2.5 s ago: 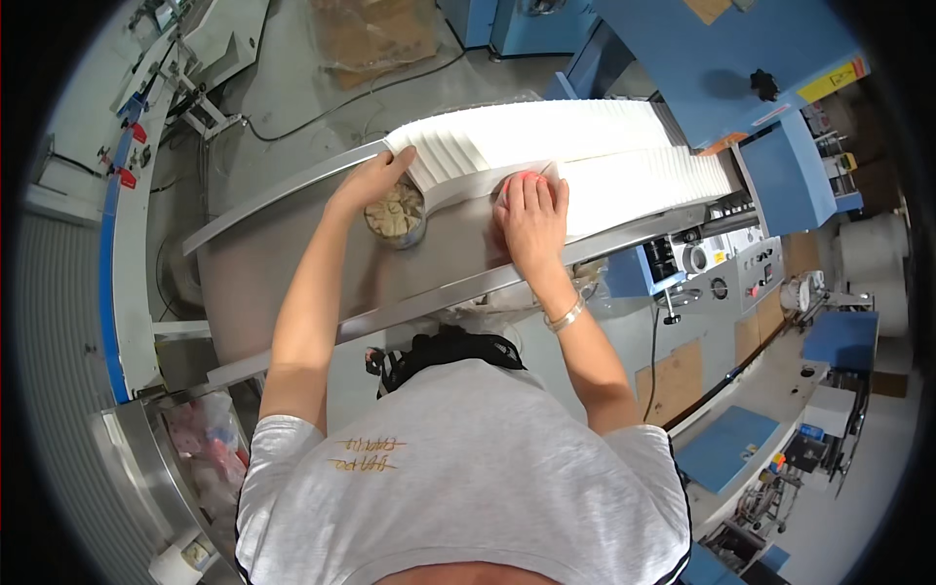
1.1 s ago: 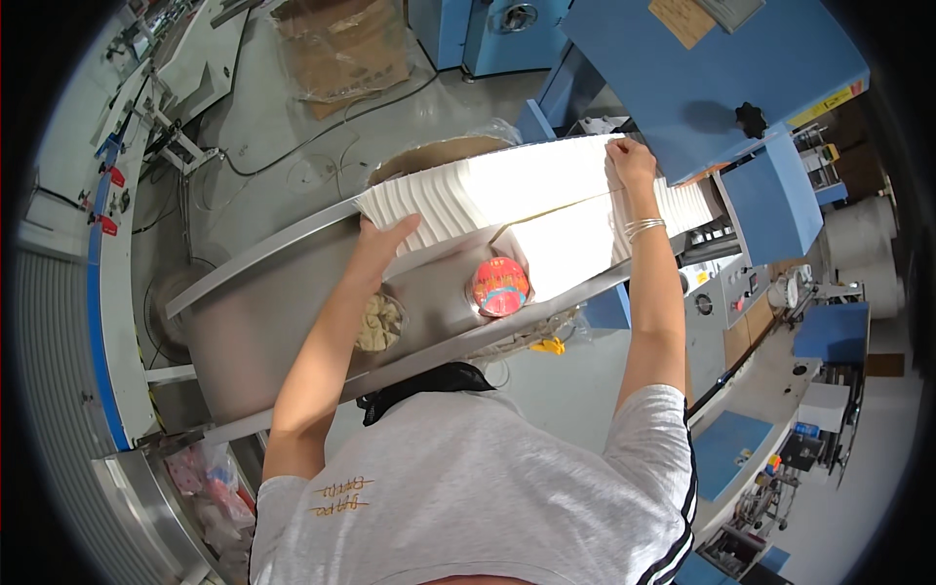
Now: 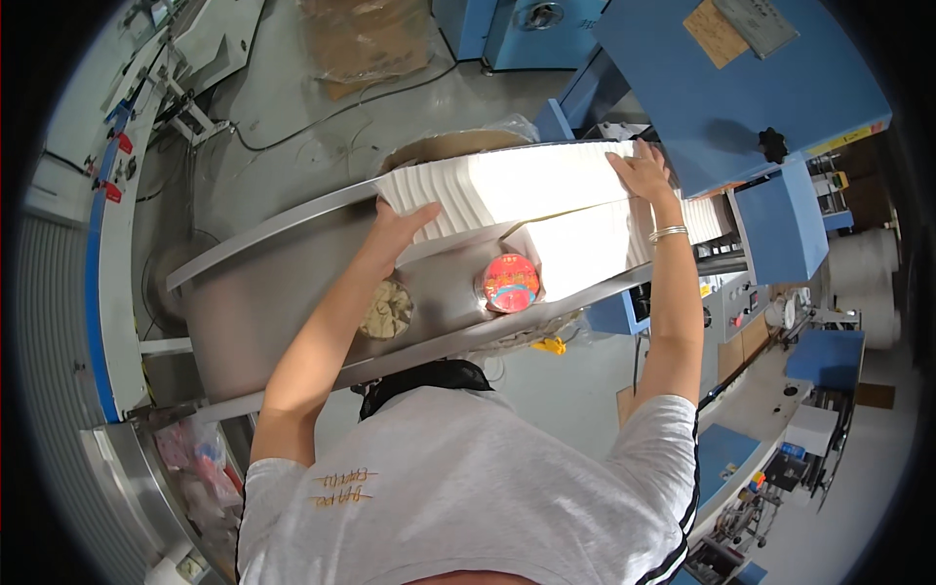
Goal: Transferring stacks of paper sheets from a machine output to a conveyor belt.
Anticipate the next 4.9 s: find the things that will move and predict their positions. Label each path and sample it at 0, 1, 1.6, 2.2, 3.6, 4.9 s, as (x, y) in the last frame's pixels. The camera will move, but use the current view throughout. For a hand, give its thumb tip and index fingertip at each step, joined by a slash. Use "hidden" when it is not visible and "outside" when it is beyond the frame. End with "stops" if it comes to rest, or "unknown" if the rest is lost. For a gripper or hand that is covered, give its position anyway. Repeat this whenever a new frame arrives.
long stack of white napkins: (505, 186) (333, 227) (368, 225) hidden (313, 258) (264, 334)
open jar of pale pieces: (385, 309) (385, 309) (385, 309) (554, 164) (592, 179) (592, 179)
left hand: (436, 207)/(401, 190) (254, 252)/(252, 232) (266, 253)/(264, 229) unknown
right hand: (608, 158)/(622, 163) (416, 173)/(451, 175) (386, 265)/(440, 249) (528, 189)/(598, 133) (375, 215)/(420, 213) (329, 336)/(340, 304)

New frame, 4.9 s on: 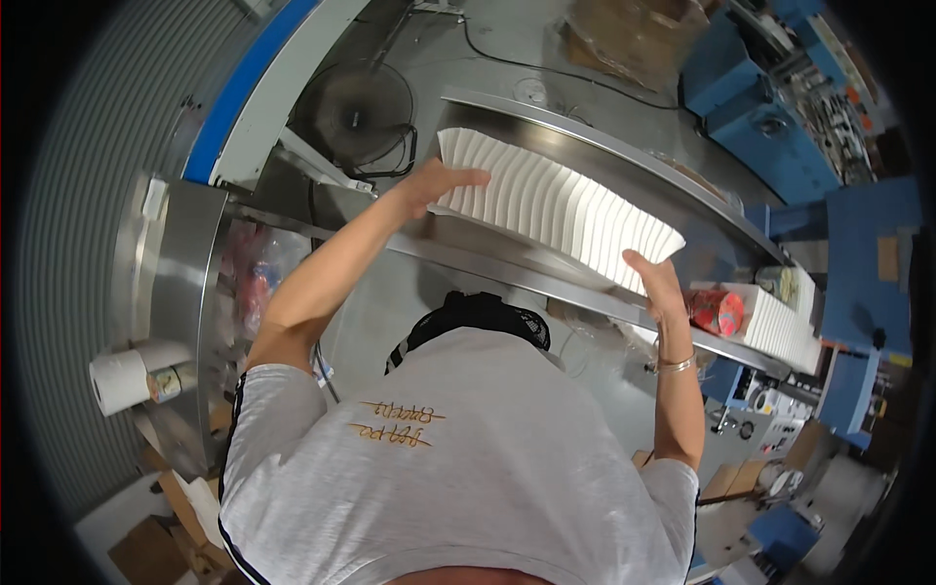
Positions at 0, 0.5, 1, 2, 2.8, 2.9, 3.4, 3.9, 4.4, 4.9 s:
long stack of white napkins: (556, 205) (441, 193) (159, 295) (134, 299) (128, 275) (129, 275) (127, 277) (130, 280) (127, 291) (131, 284)
small white napkin bundle: hidden hidden hidden hidden (95, 185) (96, 184) (107, 181) (172, 117) (155, 58) (155, 58)
small white napkin bundle: hidden hidden hidden hidden hidden hidden hidden hidden (132, 180) (116, 125)
left hand: (485, 180)/(478, 170) (349, 213)/(345, 178) (149, 344)/(157, 335) (162, 219)/(136, 234) (163, 224)/(156, 210) (164, 225)/(156, 210) (159, 231)/(152, 223) (161, 233)/(151, 226) (156, 244)/(145, 238) (164, 233)/(157, 224)
right hand: (627, 254)/(631, 235) (569, 223)/(582, 183) (170, 248)/(172, 231) (151, 219)/(158, 232) (169, 202)/(161, 207) (171, 201)/(161, 207) (173, 190)/(176, 189) (203, 109)/(199, 91) (178, 163)/(187, 162) (174, 208)/(162, 212)

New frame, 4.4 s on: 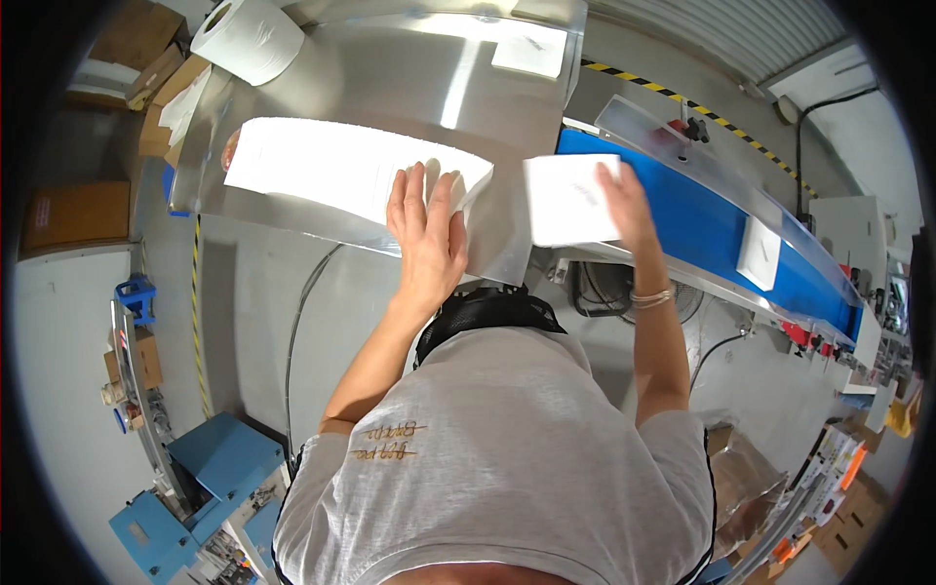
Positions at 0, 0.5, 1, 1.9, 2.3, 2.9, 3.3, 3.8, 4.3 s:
long stack of white napkins: (355, 167) (371, 169) (340, 170) (335, 172) (341, 170) (343, 173) (335, 179) stops
small white napkin bundle: (573, 199) (726, 258) (726, 258) (726, 258) (726, 258) hidden hidden hidden hidden
small white napkin bundle: hidden (525, 213) (637, 199) (764, 292) (764, 292) (764, 292) (764, 292) hidden hidden
small white napkin bundle: hidden hidden hidden (434, 196) (447, 221) (473, 223) (504, 258) (450, 206) (619, 193)
left hand: (452, 218)/(460, 185) (473, 227)/(488, 204) (424, 219)/(429, 188) (427, 224)/(440, 198) (436, 217)/(434, 197) (442, 227)/(441, 207) (423, 221)/(426, 202) (432, 218)/(429, 202) (423, 221)/(421, 209)
right hand: (599, 169)/(599, 178) (520, 212)/(514, 176) (650, 192)/(685, 190) (568, 189)/(582, 153) (537, 184)/(533, 175) (484, 214)/(484, 178) (535, 238)/(527, 219) (473, 194)/(475, 171) (634, 184)/(653, 184)

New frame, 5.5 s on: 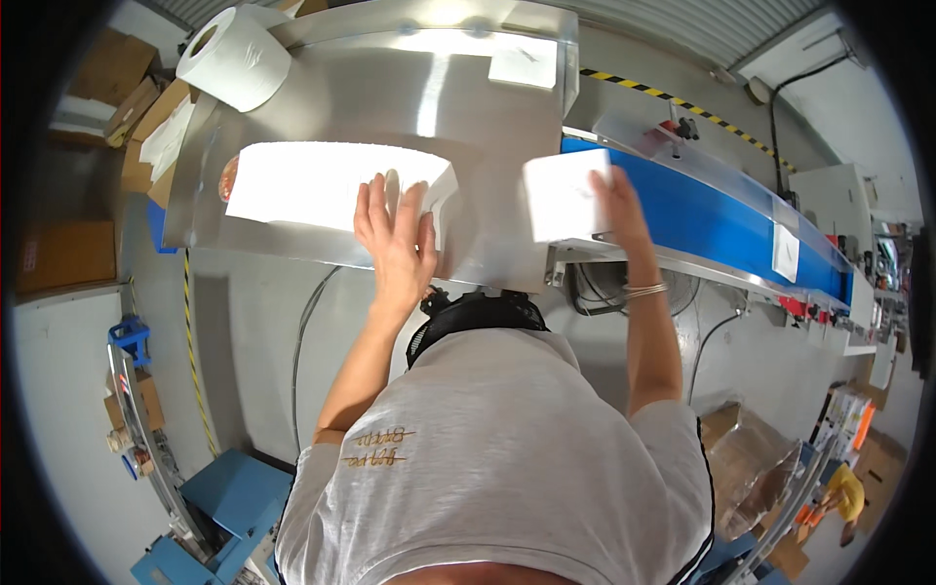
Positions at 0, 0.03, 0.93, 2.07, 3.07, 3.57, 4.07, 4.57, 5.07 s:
long stack of white napkins: (339, 184) (342, 181) (325, 181) (330, 184) (319, 185) (314, 190) (311, 192) (329, 185) (333, 193)
small white napkin bundle: (567, 195) (594, 191) (766, 242) (766, 242) hidden hidden hidden hidden hidden
small white napkin bundle: hidden hidden (602, 179) (787, 270) (787, 270) hidden hidden hidden hidden
small white napkin bundle: hidden hidden hidden (415, 210) (782, 270) stops
small white napkin bundle: hidden hidden hidden hidden (454, 207) (707, 270) stops
small white napkin bundle: hidden hidden hidden hidden hidden (411, 199) (591, 195) (653, 222) (653, 222)
small white napkin bundle: hidden hidden hidden hidden hidden hidden hidden (393, 224) (642, 208)
left hand: (428, 220)/(424, 194) (428, 218)/(423, 190) (404, 221)/(403, 189) (418, 226)/(423, 203) (394, 219)/(387, 190) (390, 228)/(397, 204) (367, 219)/(366, 189) (403, 225)/(406, 204) (386, 225)/(390, 197)
right hand: (593, 177)/(590, 183) (616, 177)/(615, 184) (624, 169)/(633, 177) (481, 198)/(478, 161) (506, 182)/(509, 173) (500, 193)/(504, 162) (614, 186)/(622, 188) (451, 204)/(447, 167) (652, 192)/(666, 194)

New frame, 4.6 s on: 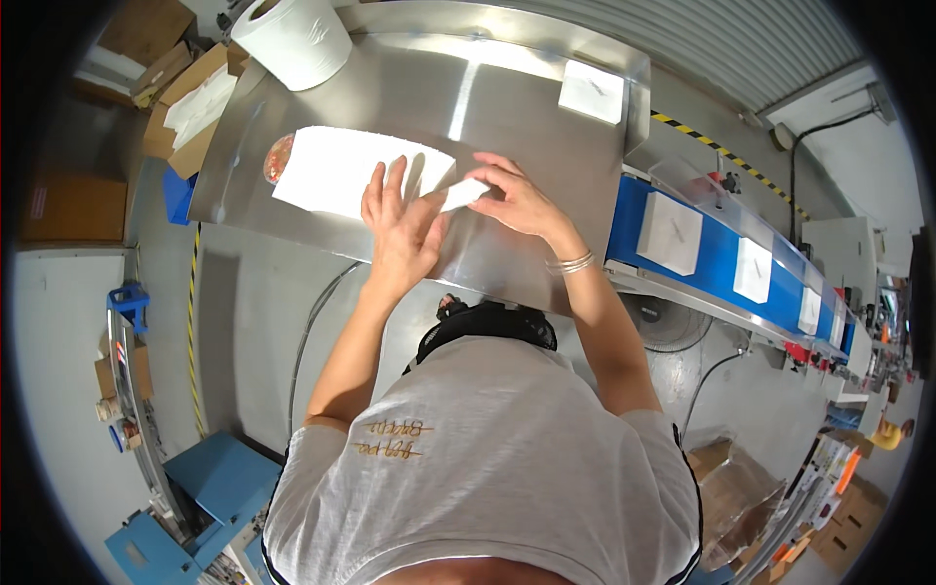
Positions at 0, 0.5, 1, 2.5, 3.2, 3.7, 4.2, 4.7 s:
small white napkin bundle: (465, 193) (660, 220) (824, 323) (824, 323) (824, 323) hidden hidden hidden
small white napkin bundle: hidden hidden (528, 211) (790, 306) (790, 306) (790, 306) (790, 306) hidden
small white napkin bundle: hidden hidden hidden (454, 198) (671, 228) (734, 260) stops
small white napkin bundle: hidden hidden hidden hidden hidden (492, 217) (682, 231) (807, 320)
left hand: (433, 219)/(438, 199) (416, 218)/(423, 190) (434, 216)/(430, 191) (414, 225)/(429, 202) (408, 212)/(414, 187) (428, 209)/(425, 175) (411, 207)/(421, 178) (422, 203)/(419, 168)
right hand: (479, 204)/(476, 168) (666, 208)/(679, 210) (498, 203)/(494, 186) (568, 205)/(582, 168) (677, 217)/(693, 213) (491, 189)/(489, 175) (684, 209)/(709, 206) (494, 190)/(492, 179)

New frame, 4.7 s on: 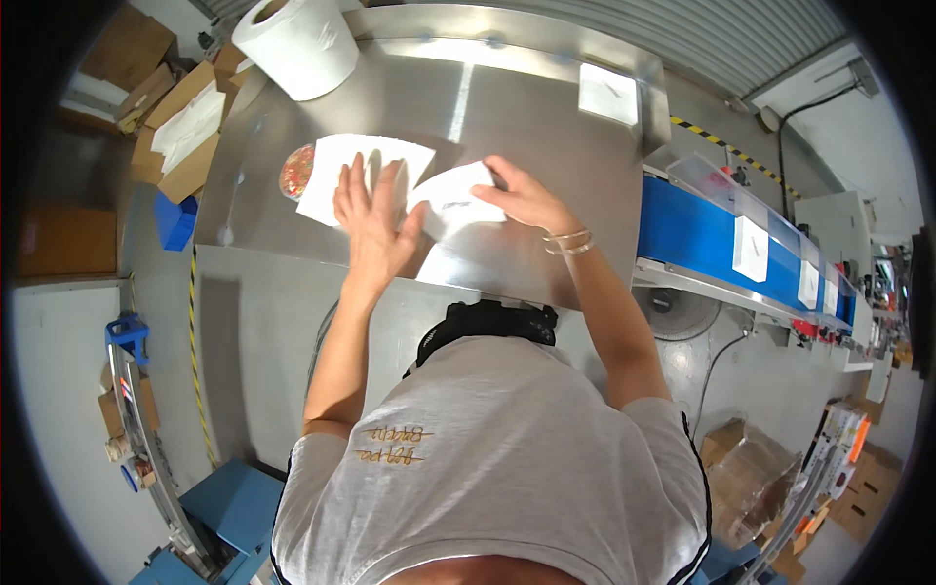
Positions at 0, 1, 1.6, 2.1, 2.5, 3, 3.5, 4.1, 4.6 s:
long stack of white napkins: (363, 178) (355, 182) (339, 186) (354, 180) (333, 191) (339, 188) (350, 176) (594, 224) (591, 213)
small white napkin bundle: (458, 200) (808, 286) (808, 286) (808, 286) (808, 286) (808, 286) hidden hidden hidden
small white napkin bundle: hidden (426, 205) (760, 258) (760, 258) (760, 258) (760, 258) (760, 258) (760, 258) hidden
small white napkin bundle: hidden hidden (380, 183) (463, 205) (660, 201) (809, 264) stops
small white napkin bundle: hidden hidden hidden hidden hidden (392, 190) (585, 193) (740, 228) (789, 250)
left hand: (407, 205)/(401, 170) (400, 206)/(388, 173) (371, 216)/(381, 188) (380, 204)/(370, 167) (351, 207)/(353, 180) (383, 217)/(386, 191) (342, 192)/(312, 155) (575, 249)/(583, 205) (582, 263)/(604, 240)
right hand: (480, 187)/(477, 176) (461, 185)/(455, 164) (651, 191)/(675, 175) (491, 183)/(486, 171) (673, 191)/(688, 189) (425, 194)/(414, 160) (594, 175)/(592, 175) (748, 222)/(769, 220) (635, 253)/(641, 216)

